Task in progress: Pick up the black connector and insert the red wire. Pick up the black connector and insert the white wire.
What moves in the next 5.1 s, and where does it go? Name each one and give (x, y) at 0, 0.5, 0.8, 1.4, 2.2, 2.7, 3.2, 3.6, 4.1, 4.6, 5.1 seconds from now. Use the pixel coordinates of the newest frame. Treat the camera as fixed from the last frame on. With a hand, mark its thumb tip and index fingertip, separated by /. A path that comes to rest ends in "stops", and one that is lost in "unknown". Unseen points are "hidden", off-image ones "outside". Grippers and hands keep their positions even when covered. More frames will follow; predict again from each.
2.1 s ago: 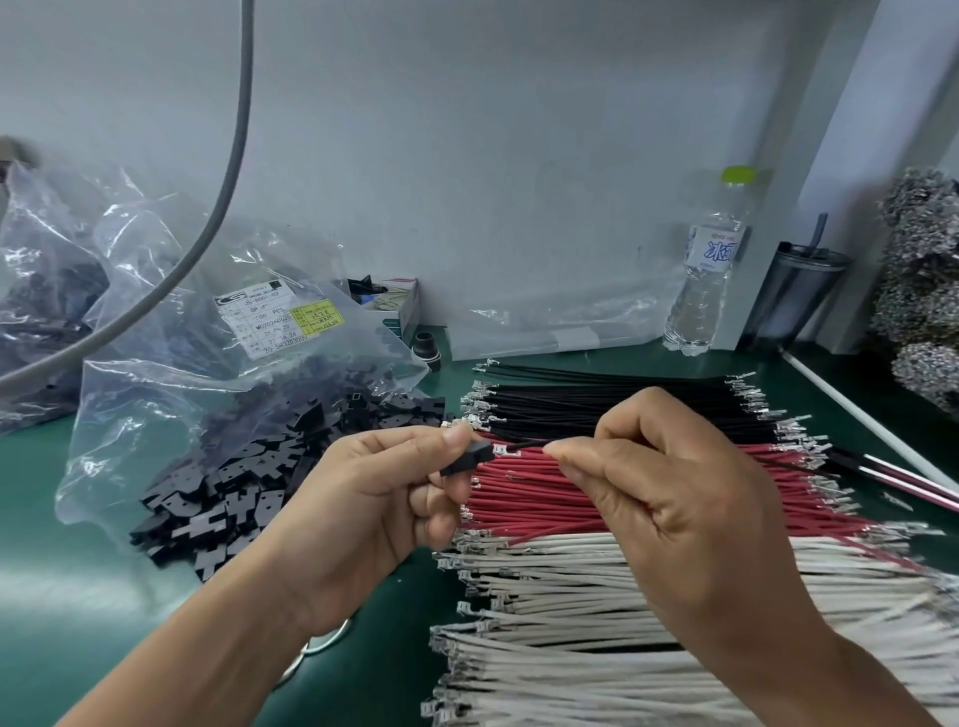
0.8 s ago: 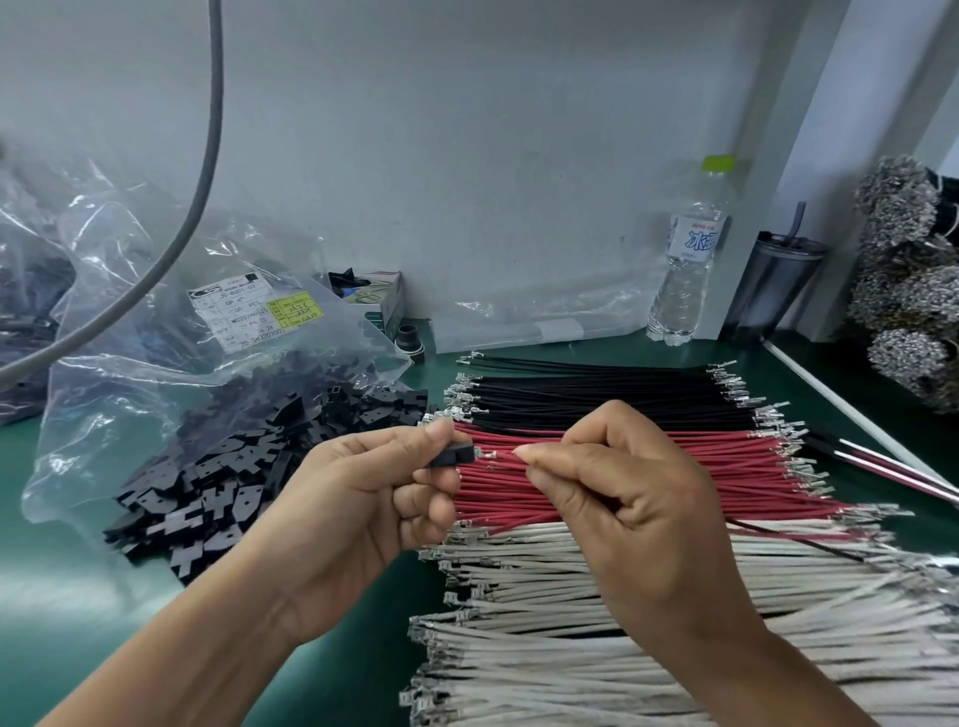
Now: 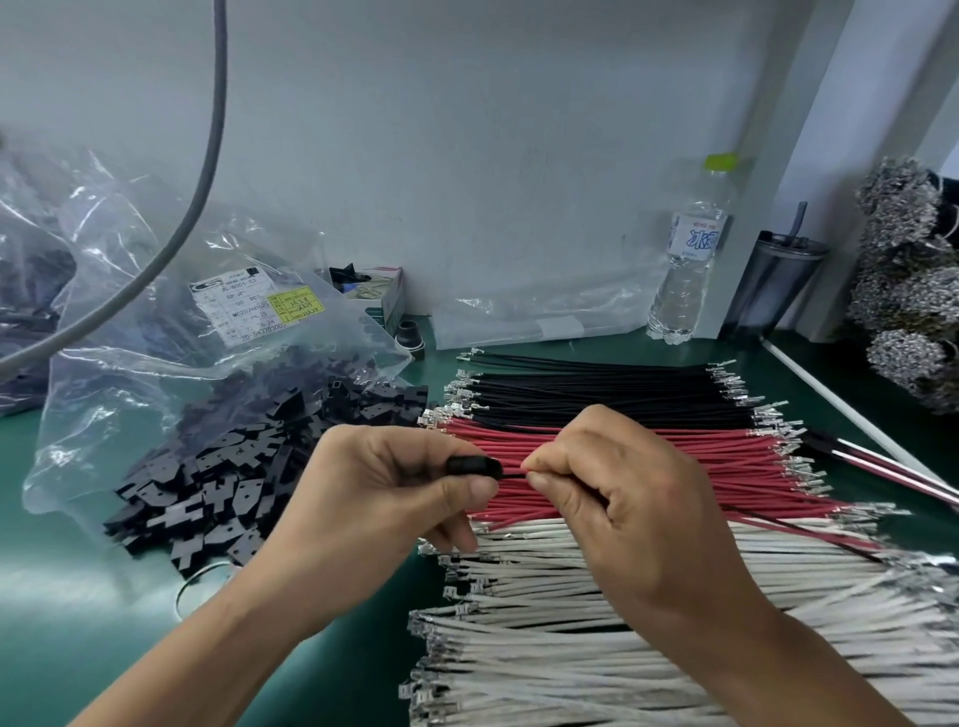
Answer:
black connector: (474, 466) (442, 440) (444, 441) (445, 442) (450, 445) (442, 432) (446, 426) (453, 437) (473, 460) (459, 444) (584, 164)
black wire: (794, 531) (679, 497) (678, 496) (744, 519) (611, 481) (609, 465) (558, 444) hidden hidden hidden (695, 216)
red wire: (515, 472) hidden hidden hidden hidden hidden hidden hidden hidden hidden (699, 206)
white wire: hidden hidden hidden (486, 489) (609, 264) (559, 336) (525, 384) (501, 445) (511, 460) (498, 448) (714, 205)
left hand: (488, 492)/(493, 469) (460, 457)/(459, 442) (460, 455)/(459, 442) (461, 458)/(463, 437) (465, 462)/(466, 440) (457, 452)/(458, 434) (459, 449)/(460, 433) (472, 461)/(475, 439) (493, 485)/(491, 464) (466, 473)/(476, 445) (414, 484)/(397, 469)
right hand: (534, 467)/(529, 474) (482, 558)/(503, 556) (473, 558)/(502, 550) (507, 489)/(515, 500) (651, 287)/(624, 283) (627, 288)/(594, 279) (559, 372)/(552, 384) (529, 448)/(519, 448) (526, 454)/(531, 472) (526, 443)/(533, 452) (807, 249)/(771, 254)

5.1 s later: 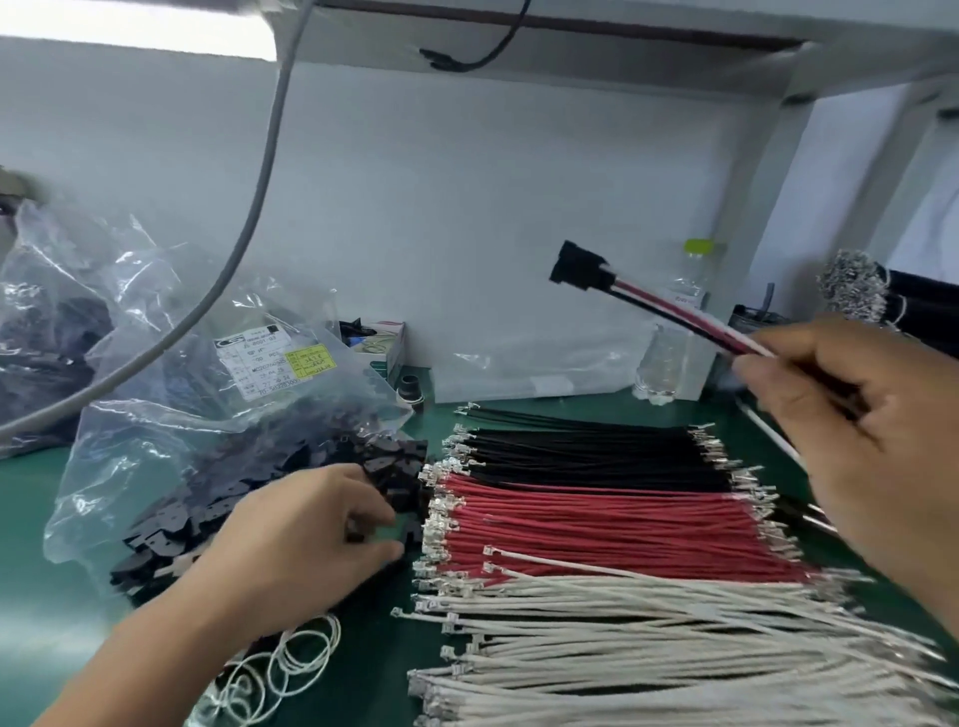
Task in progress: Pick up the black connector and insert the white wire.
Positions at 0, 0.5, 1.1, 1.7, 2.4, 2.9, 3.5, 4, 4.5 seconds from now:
black connector: (581, 268) (785, 513) hidden hidden hidden hidden hidden hidden hidden
white wire: (689, 310) (911, 552) hidden hidden hidden hidden hidden hidden hidden
black connector: hidden hidden (365, 475) (393, 473) (464, 509) (471, 519) (473, 521) (473, 496) (438, 483)
black wire: hidden hidden hidden (516, 396) (515, 505) (510, 520) (508, 519) (511, 492) (702, 531)
left hand: (416, 540)/(400, 524) (412, 569)/(400, 555) (380, 500)/(386, 477) (406, 495)/(409, 471) (480, 538)/(473, 503) (484, 544)/(482, 506) (484, 547)/(486, 512) (482, 516)/(480, 486) (446, 490)/(439, 464)
right hand: (764, 355)/(738, 353) outside (530, 435)/(517, 423) (564, 399)/(533, 387) (541, 501)/(534, 501) (530, 521)/(520, 523) (526, 515)/(524, 521) (534, 483)/(534, 476) (522, 540)/(520, 543)

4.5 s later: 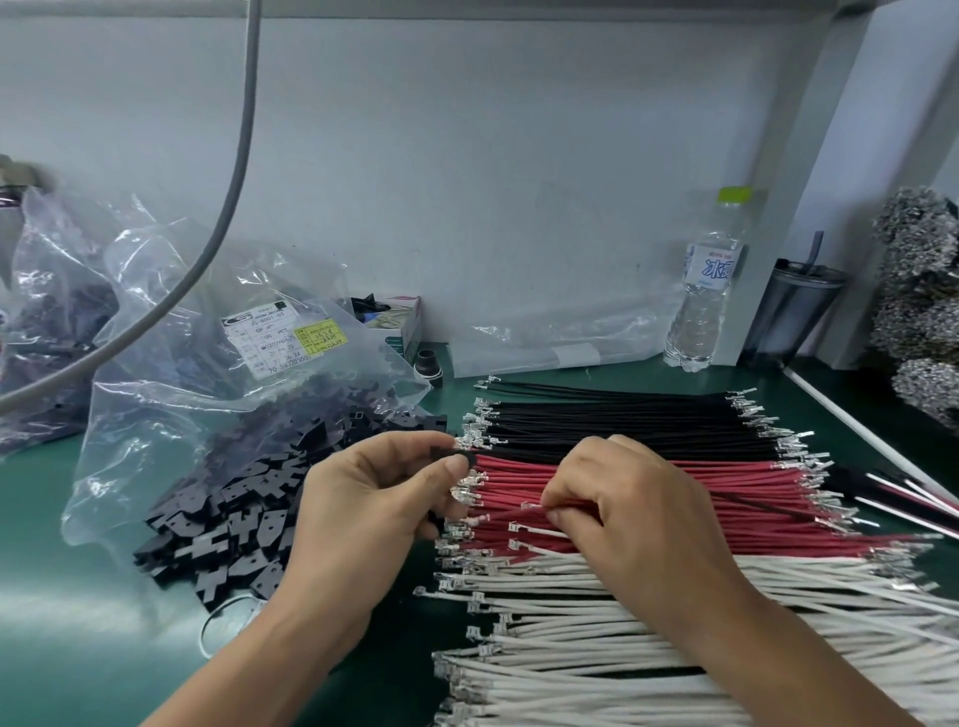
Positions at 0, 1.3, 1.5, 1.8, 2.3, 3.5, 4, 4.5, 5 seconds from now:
black connector: (454, 457) (483, 463) (481, 467) (482, 481) (481, 498) (495, 487) (506, 473) (469, 474) (478, 463)
black wire: (749, 502) (538, 462) (535, 466) (531, 473) (530, 488) hidden hidden (547, 468) hidden
red wire: (536, 507) (540, 469) (540, 473) (539, 485) (535, 500) (532, 490) (542, 472) hidden hidden
white wire: (548, 532) (548, 532) (548, 532) (548, 532) (548, 532) (548, 532) (548, 532) (542, 536) (534, 469)
left hand: (463, 464)/(455, 437) (480, 459)/(487, 456) (474, 463)/(488, 463) (490, 469)/(490, 478) (483, 493)/(490, 501) (511, 503)/(518, 475) (516, 488)/(520, 472) (480, 485)/(481, 465) (485, 485)/(489, 455)
right hand: (547, 516)/(545, 518) (563, 478)/(562, 487) (563, 482)/(561, 483) (563, 483)/(564, 486) (559, 500)/(559, 510) (544, 494)/(553, 498) (558, 466)/(564, 470) (554, 522)/(556, 533) (567, 465)/(555, 469)

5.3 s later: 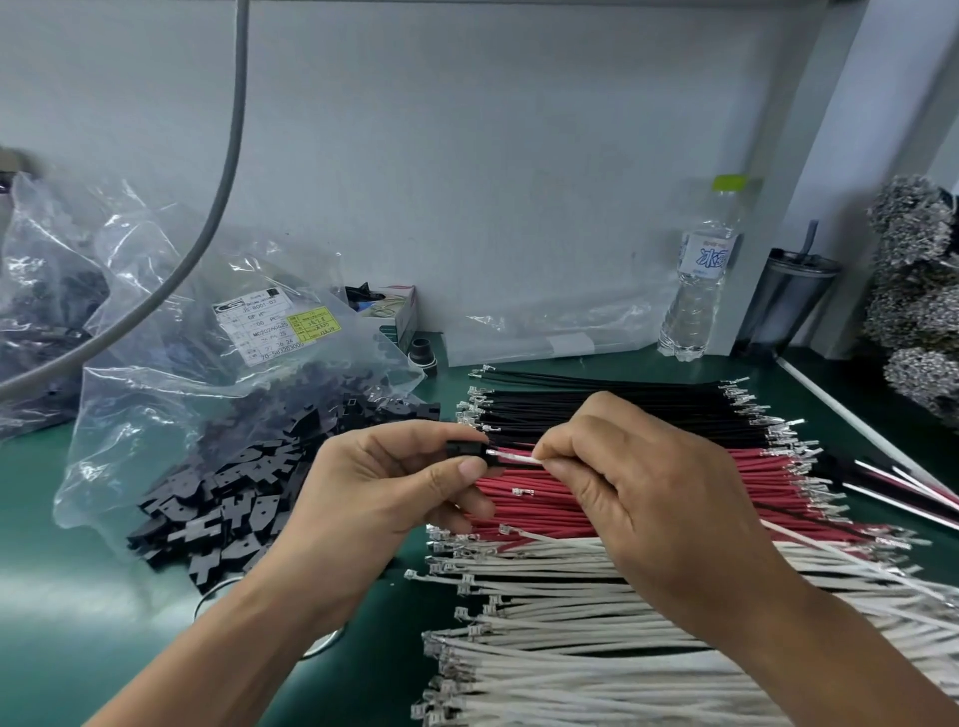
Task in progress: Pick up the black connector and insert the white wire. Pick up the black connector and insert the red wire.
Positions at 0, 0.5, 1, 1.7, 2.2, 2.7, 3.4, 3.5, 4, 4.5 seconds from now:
black connector: (468, 451) (470, 462) (478, 481) (470, 463) (697, 154) (832, 467) hidden hidden hidden hidden
white wire: (517, 457) (513, 465) (508, 483) (503, 466) (804, 191) (922, 487) hidden hidden hidden hidden
black connector: hidden hidden hidden hidden hidden hidden (378, 456) (379, 453) (423, 415) (475, 471)
black wire: hidden hidden hidden hidden hidden hidden hidden hidden (522, 380) (527, 461)
left hand: (480, 469)/(484, 440) (484, 484)/(495, 454) (495, 500)/(504, 476) (474, 487)/(487, 456) (422, 564)/(410, 519) (389, 576)/(382, 539) (412, 456)/(422, 450) (417, 449)/(429, 442) (423, 429)/(436, 393) (483, 490)/(500, 452)
right hand: (552, 448)/(541, 457) (547, 459)/(540, 462) (526, 467)/(521, 474) (529, 457)/(538, 465) (859, 224)/(836, 232) outside/(958, 508) (520, 431)/(520, 430) (520, 421)/(518, 424) (560, 382)/(555, 375) (556, 456)/(543, 451)

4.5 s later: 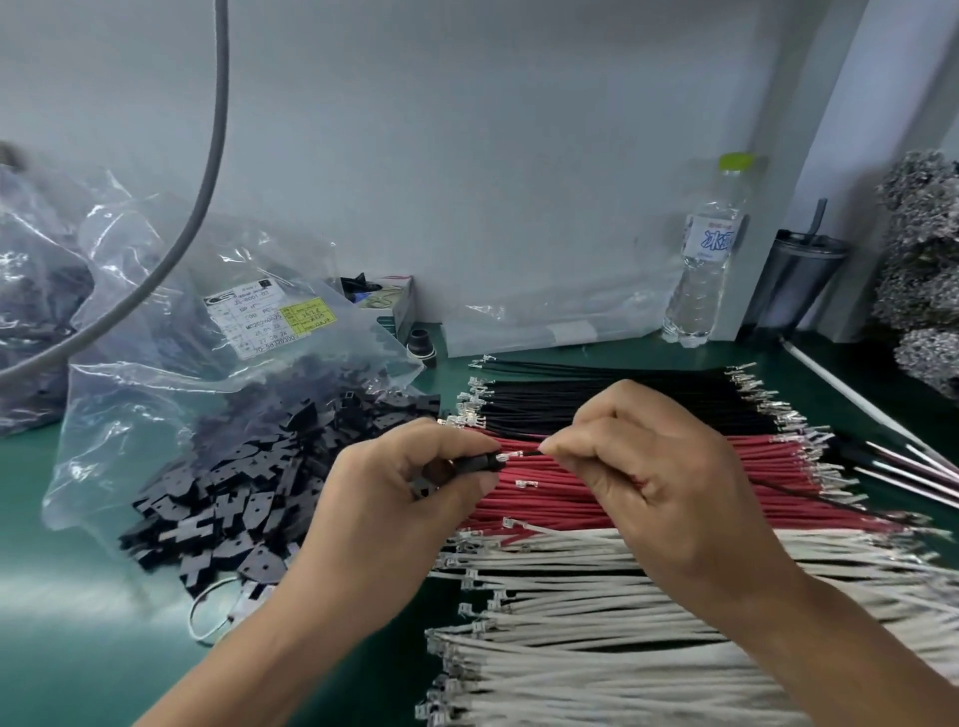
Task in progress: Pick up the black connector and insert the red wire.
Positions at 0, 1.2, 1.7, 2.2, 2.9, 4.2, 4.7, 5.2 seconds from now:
black connector: (477, 463) (481, 484) (460, 444) (483, 451) (477, 466) (474, 456) (472, 452) (476, 462)
black wire: (530, 453) (787, 499) (536, 440) hidden hidden (533, 466) hidden hidden
red wire: hidden hidden (546, 485) (542, 450) (524, 464) hidden hidden hidden
white wire: hidden hidden hidden hidden hidden (535, 537) (524, 465) (521, 466)
left hand: (486, 483)/(502, 443) (503, 497)/(517, 462) (476, 455)/(476, 432) (478, 456)/(493, 450) (476, 458)/(497, 464) (482, 472)/(492, 468) (480, 475)/(488, 458) (487, 489)/(497, 469)
right hand: (561, 446)/(546, 442) (534, 461)/(535, 464) (542, 486)/(547, 486) (559, 445)/(546, 449) (570, 463)/(554, 465) (542, 551)/(565, 555) (551, 472)/(546, 479) (541, 471)/(540, 474)

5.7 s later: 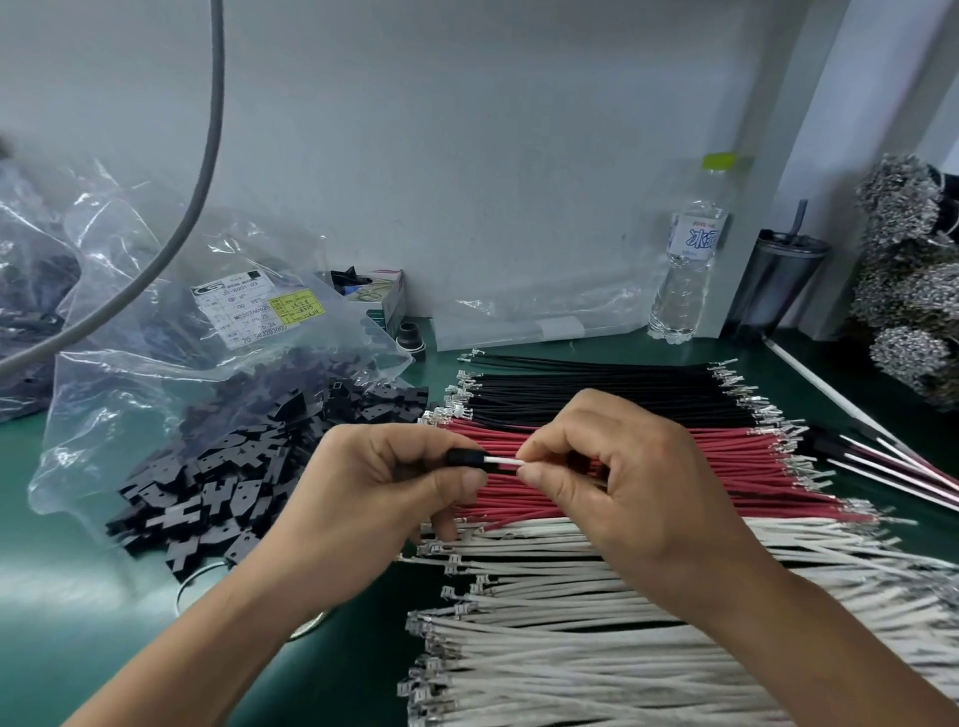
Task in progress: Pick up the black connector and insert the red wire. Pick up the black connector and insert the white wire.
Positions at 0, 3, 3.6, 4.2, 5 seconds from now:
black connector: hidden (395, 477) (402, 479) (425, 418) (457, 454)
black wire: hidden hidden hidden (517, 308) (510, 450)
left hand: (482, 484)/(489, 462) (433, 482)/(431, 452) (437, 479)/(435, 451) (409, 428)/(427, 393) (470, 475)/(473, 431)
right hand: (520, 469)/(521, 471) (666, 402)/(652, 374) (524, 400)/(522, 399) (584, 315)/(557, 298) (549, 440)/(525, 434)

